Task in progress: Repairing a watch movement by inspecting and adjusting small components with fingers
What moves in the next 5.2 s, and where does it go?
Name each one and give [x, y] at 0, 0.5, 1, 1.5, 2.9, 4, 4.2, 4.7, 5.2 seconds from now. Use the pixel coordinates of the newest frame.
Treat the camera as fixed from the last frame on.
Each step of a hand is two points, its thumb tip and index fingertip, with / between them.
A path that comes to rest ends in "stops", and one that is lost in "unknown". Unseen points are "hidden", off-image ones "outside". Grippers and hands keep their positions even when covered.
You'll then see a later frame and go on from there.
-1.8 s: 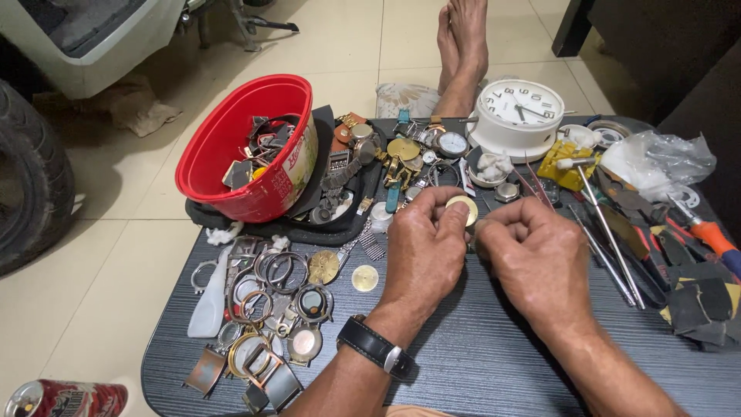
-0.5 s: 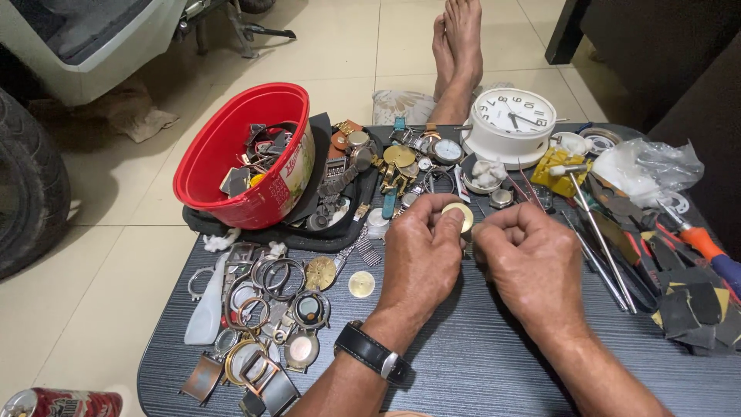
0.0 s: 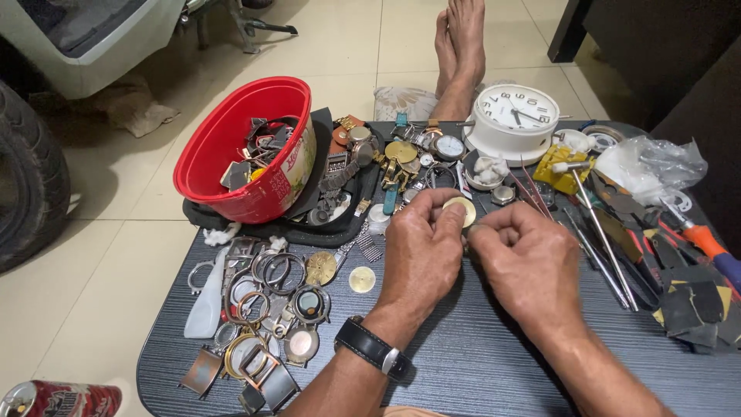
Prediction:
right hand: [483, 239]/[480, 234] [478, 227]/[478, 221] [482, 236]/[479, 231] [481, 237]/[478, 231] [481, 235]/[480, 230] [478, 222]/[477, 217] [485, 219]/[489, 212] [482, 226]/[482, 221] [483, 228]/[482, 222]

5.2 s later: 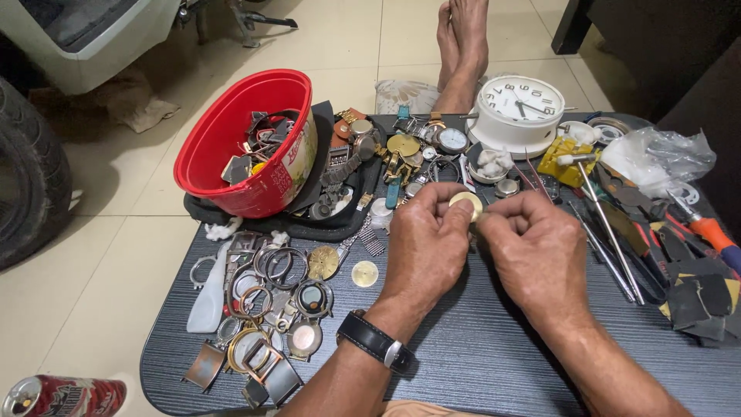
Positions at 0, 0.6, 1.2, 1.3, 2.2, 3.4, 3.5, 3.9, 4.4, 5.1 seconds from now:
left hand: [461, 203]/[463, 195] [457, 203]/[457, 194] [483, 216]/[474, 204] [466, 205]/[461, 194] [459, 203]/[467, 195] [460, 204]/[466, 196] [467, 212]/[475, 204] [458, 202]/[465, 195] [463, 205]/[471, 199] [459, 204]/[464, 197]
right hand: [488, 225]/[487, 219] [484, 233]/[483, 227] [496, 212]/[500, 204] [493, 218]/[496, 211] [490, 226]/[487, 220] stops

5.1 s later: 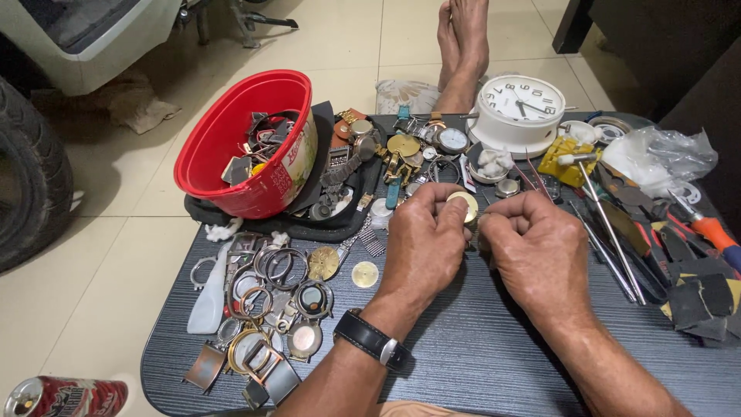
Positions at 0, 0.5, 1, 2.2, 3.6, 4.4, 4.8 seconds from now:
right hand: [489, 227]/[486, 219] [489, 222]/[486, 213] [487, 231]/[482, 224] [487, 229]/[482, 222] [481, 215]/[483, 210] [480, 214]/[481, 209] [482, 228]/[479, 223]

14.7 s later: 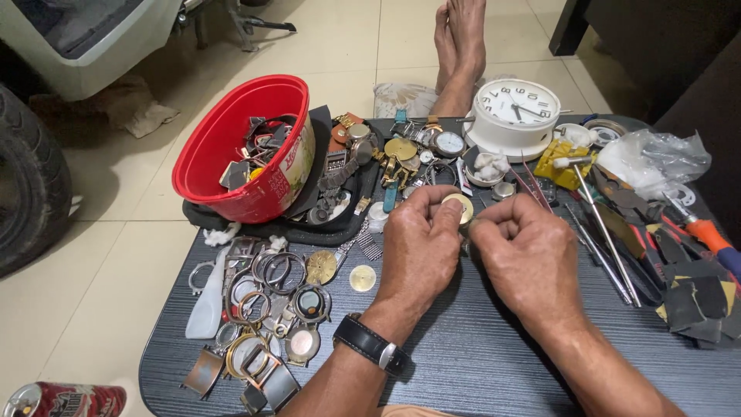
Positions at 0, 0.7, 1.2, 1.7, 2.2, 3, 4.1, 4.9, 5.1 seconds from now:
right hand: [482, 232]/[479, 225] [482, 227]/[480, 222] [482, 230]/[477, 224] [482, 214]/[492, 206] [480, 221]/[482, 218] [472, 226]/[467, 218] [479, 229]/[477, 228] [485, 225]/[481, 222] [481, 230]/[478, 229]

